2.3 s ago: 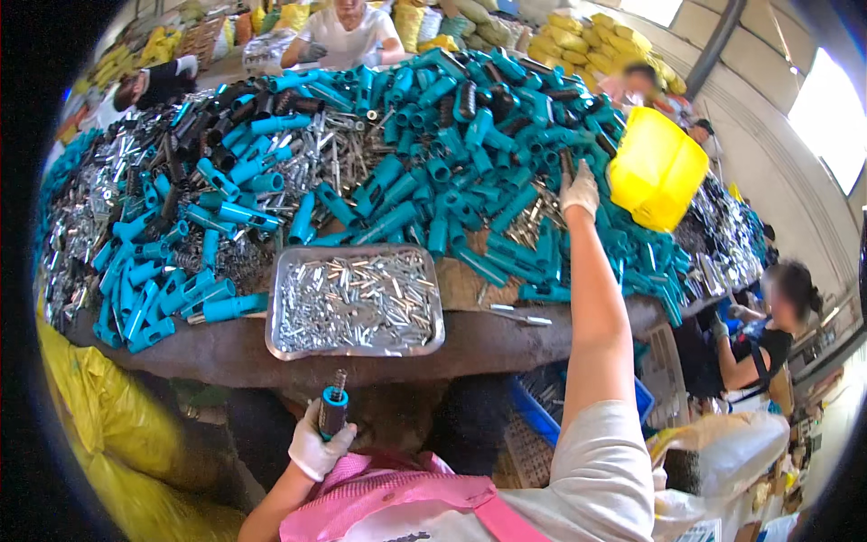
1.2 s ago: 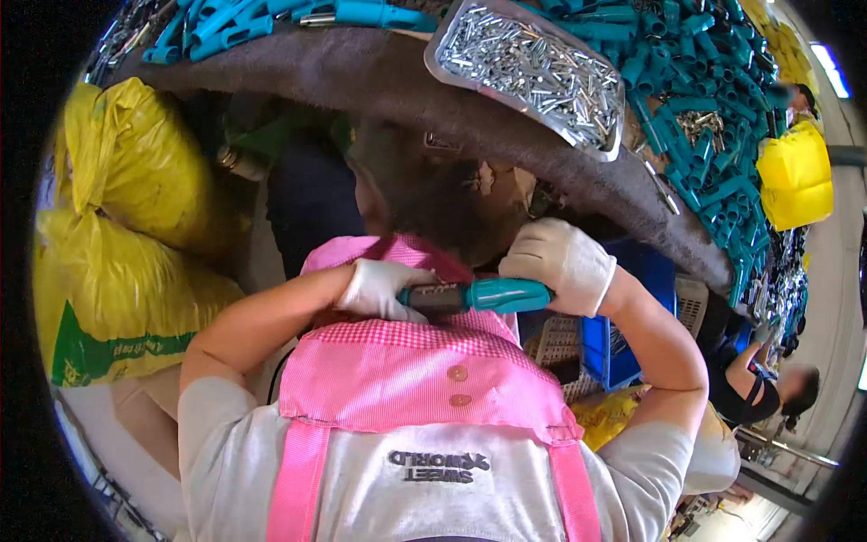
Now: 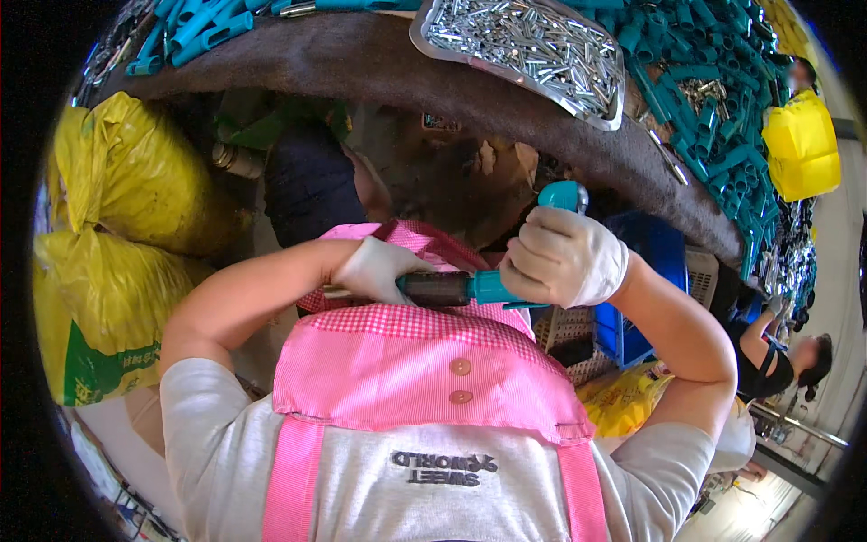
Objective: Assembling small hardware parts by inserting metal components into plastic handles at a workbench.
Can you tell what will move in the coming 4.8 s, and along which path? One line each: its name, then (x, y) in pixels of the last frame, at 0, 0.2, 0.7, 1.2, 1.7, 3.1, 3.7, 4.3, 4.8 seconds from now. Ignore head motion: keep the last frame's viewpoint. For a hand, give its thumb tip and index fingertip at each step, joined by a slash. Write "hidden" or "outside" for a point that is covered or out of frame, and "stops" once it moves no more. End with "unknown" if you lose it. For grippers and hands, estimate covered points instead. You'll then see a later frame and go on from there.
teal and black tool barrel with metal tube: (420, 287) (426, 292) (435, 257) (418, 207) (415, 197) (464, 110) (491, 176) (447, 213) (430, 207)
teal pistol-grip handle: (528, 264) (547, 253) (539, 279) (571, 201) (525, 176) (471, 211) (396, 203) (335, 199) (298, 191)
ridged metal nozzle: hidden hidden hidden hidden hidden hidden (627, 128) (561, 203) (532, 207)
left hand: (420, 313)/(444, 287) (412, 326)/(442, 319) (426, 269)/(439, 239) (434, 238)/(434, 204) (437, 231)/(437, 193) (447, 64)/(481, 64) (504, 178)/(513, 177) (475, 229)/(488, 193) (454, 222)/(463, 190)
right hand: (528, 268)/(514, 263) (534, 263)/(521, 263) (525, 276)/(509, 268) (629, 241)/(573, 171) (657, 198)/(602, 142) (692, 92)/(698, 93) (660, 123)/(654, 106) (563, 211)/(563, 181) (532, 221)/(524, 186)

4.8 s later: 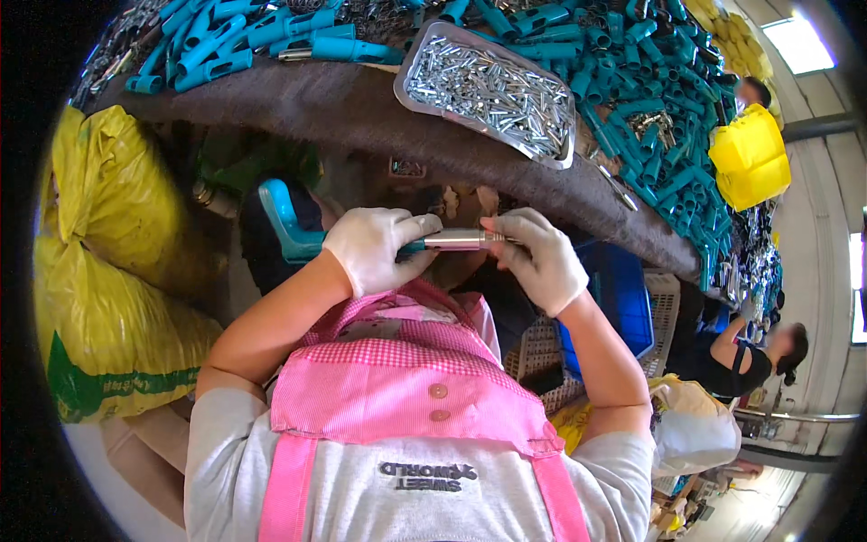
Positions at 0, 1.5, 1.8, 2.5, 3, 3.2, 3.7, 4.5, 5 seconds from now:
teal and black tool barrel with metal tube: (406, 244) (382, 244) (391, 242) (399, 217) (408, 237) (376, 219) (413, 297) (409, 262) (399, 253)
teal pistol-grip handle: (289, 228) (270, 229) (275, 237) (382, 283) (325, 246) (449, 285) (435, 316) hidden hidden
ridged metal nozzle: (496, 240) (468, 239) (484, 227) (445, 143) (491, 197) (314, 166) hidden hidden hidden
left hand: (428, 256)/(435, 229) (405, 257)/(411, 227) (411, 250)/(413, 219) (417, 223)/(430, 207) (435, 239)/(428, 208) (340, 190)/(362, 190) (412, 306)/(409, 303) (418, 238)/(406, 243) (402, 236)/(392, 244)
right hand: (496, 252)/(489, 222) (478, 244)/(471, 218) (483, 222)/(470, 221) (515, 236)/(508, 167) (503, 220)/(507, 162) (433, 309)/(440, 256) (422, 318)/(428, 286) (403, 287)/(413, 278) (402, 284)/(407, 281)

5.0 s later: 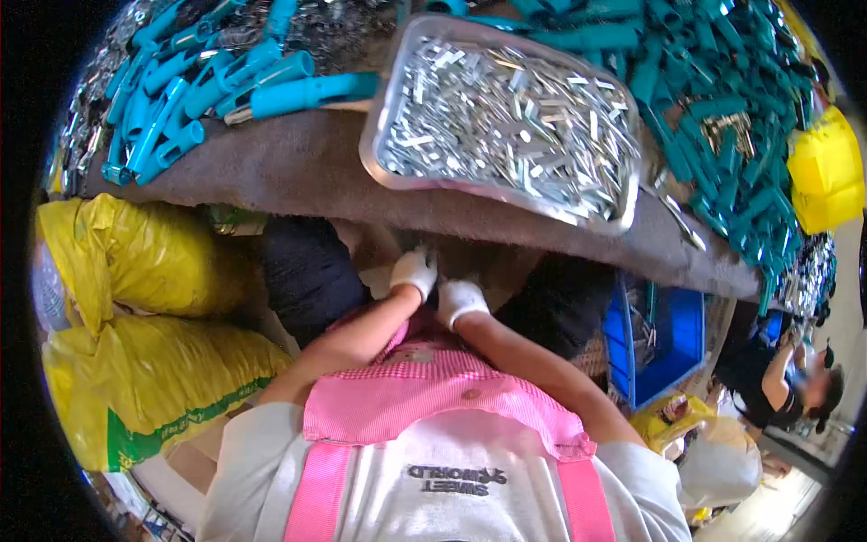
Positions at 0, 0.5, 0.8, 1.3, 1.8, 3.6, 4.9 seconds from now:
teal and black tool barrel with metal tube: (433, 271) (387, 250) (391, 277) (567, 488) (498, 436) hidden hidden
teal pistol-grip handle: hidden (402, 265) (395, 296) (604, 500) (515, 454) hidden hidden
left hand: (435, 253)/(426, 259) (392, 234)/(404, 243) (386, 232)/(404, 245) (368, 243)/(382, 240) (357, 230)/(372, 223) (450, 306)/(449, 302) outside
right hand: (438, 307)/(443, 301) (473, 318)/(487, 292) (421, 321)/(424, 288) (597, 520)/(607, 501) (514, 434)/(510, 435) (518, 430)/(518, 423) outside

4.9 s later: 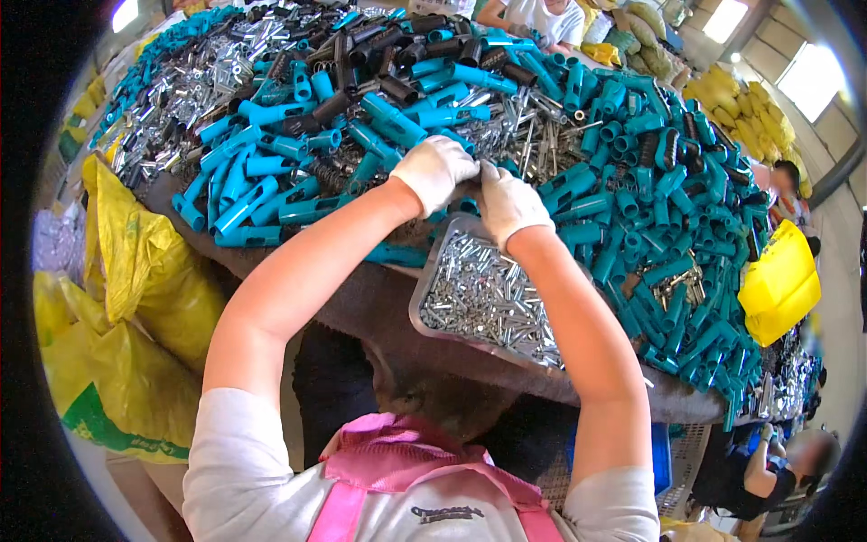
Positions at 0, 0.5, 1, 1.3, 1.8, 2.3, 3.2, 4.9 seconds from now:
slotted metal tube: hidden (555, 258) (539, 334) (504, 376) (505, 430) (487, 428) (478, 437) (466, 458)
metal plunger: hidden hidden (482, 256) (480, 333) (530, 408) hidden hidden hidden
left hand: (469, 187)/(470, 175) (440, 187)/(439, 181) (481, 255)/(486, 240) (502, 382)/(507, 353) (509, 434)/(517, 431) (491, 420)/(498, 416) (482, 431)/(483, 433) (466, 460)/(487, 449)
right hand: (488, 196)/(489, 175) (590, 315)/(586, 295) (577, 378)/(571, 359) (534, 391)/(499, 383) (534, 410)/(530, 393) (592, 460)/(604, 454) (573, 429)/(575, 429) (511, 468)/(515, 455)

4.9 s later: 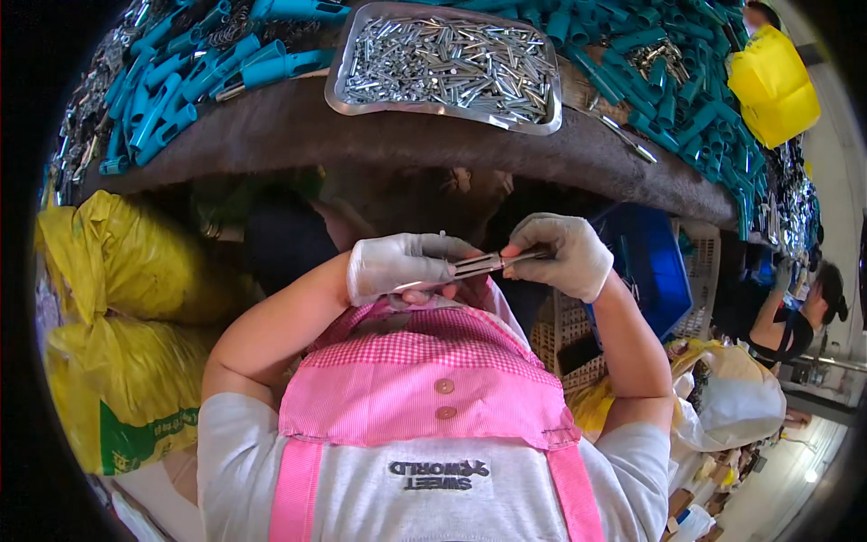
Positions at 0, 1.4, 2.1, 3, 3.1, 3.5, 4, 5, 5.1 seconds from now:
slotted metal tube: (454, 272) (440, 255) (438, 232) (452, 226) (448, 225) (450, 231) (427, 207) (422, 268) (421, 267)
dark coil spring: hidden hidden (662, 107) (511, 199) (508, 199) (492, 184) (472, 166) hidden hidden
teal plastic sleeve: hidden hidden hidden hidden hidden hidden (629, 67) (470, 253) (471, 249)
left hand: (453, 274)/(477, 256) (430, 251)/(449, 236) (431, 227)/(446, 209) (442, 218)/(458, 212) (438, 220)/(453, 215) (441, 228)/(447, 223) (412, 202)/(428, 196) (437, 230)/(450, 245) (439, 231)/(450, 247)
right hand: (513, 274)/(513, 255) (545, 196)/(540, 185) (656, 114)/(672, 108) (553, 199)/(519, 180) (546, 197)/(514, 179) (496, 199)/(467, 172) (620, 73)/(643, 55) (512, 203)/(487, 207) (509, 207)/(485, 206)

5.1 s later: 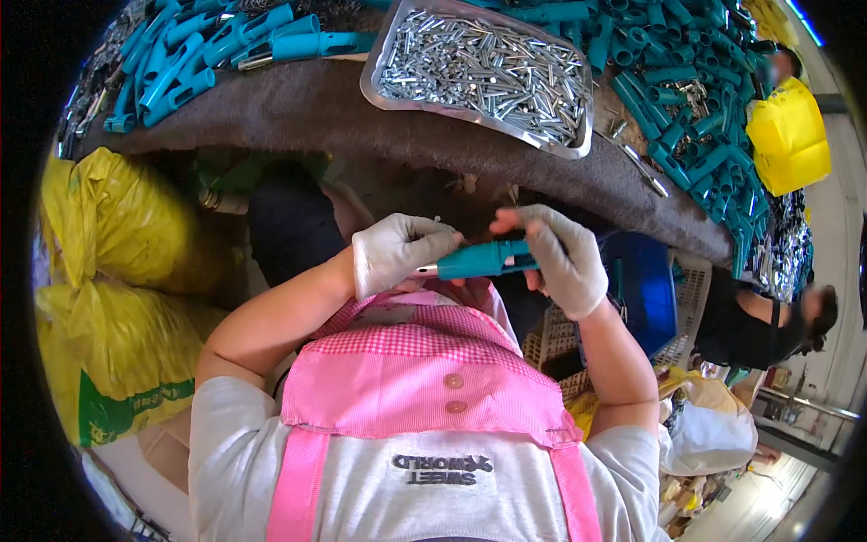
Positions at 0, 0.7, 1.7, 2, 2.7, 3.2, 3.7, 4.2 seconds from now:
slotted metal tube: (433, 270) (436, 253) hidden hidden hidden (409, 250) (358, 250) (359, 253)
teal plastic sleeve: (486, 259) (468, 232) (472, 210) (463, 214) (464, 230) (458, 181) (365, 161) (371, 157)
left hand: (457, 237)/(463, 253) (449, 227)/(462, 230) (453, 225)/(462, 218) (448, 231)/(452, 203) (448, 254)/(457, 226) (424, 255)/(419, 191) (345, 156)/(381, 168) (354, 152)/(385, 168)
right hand: (532, 224)/(506, 219) (593, 147)/(589, 140) (485, 241)/(485, 226) (476, 235)/(482, 231) (469, 245)/(463, 211) (451, 201)/(455, 177) (445, 70)/(448, 64) (451, 68)/(451, 58)

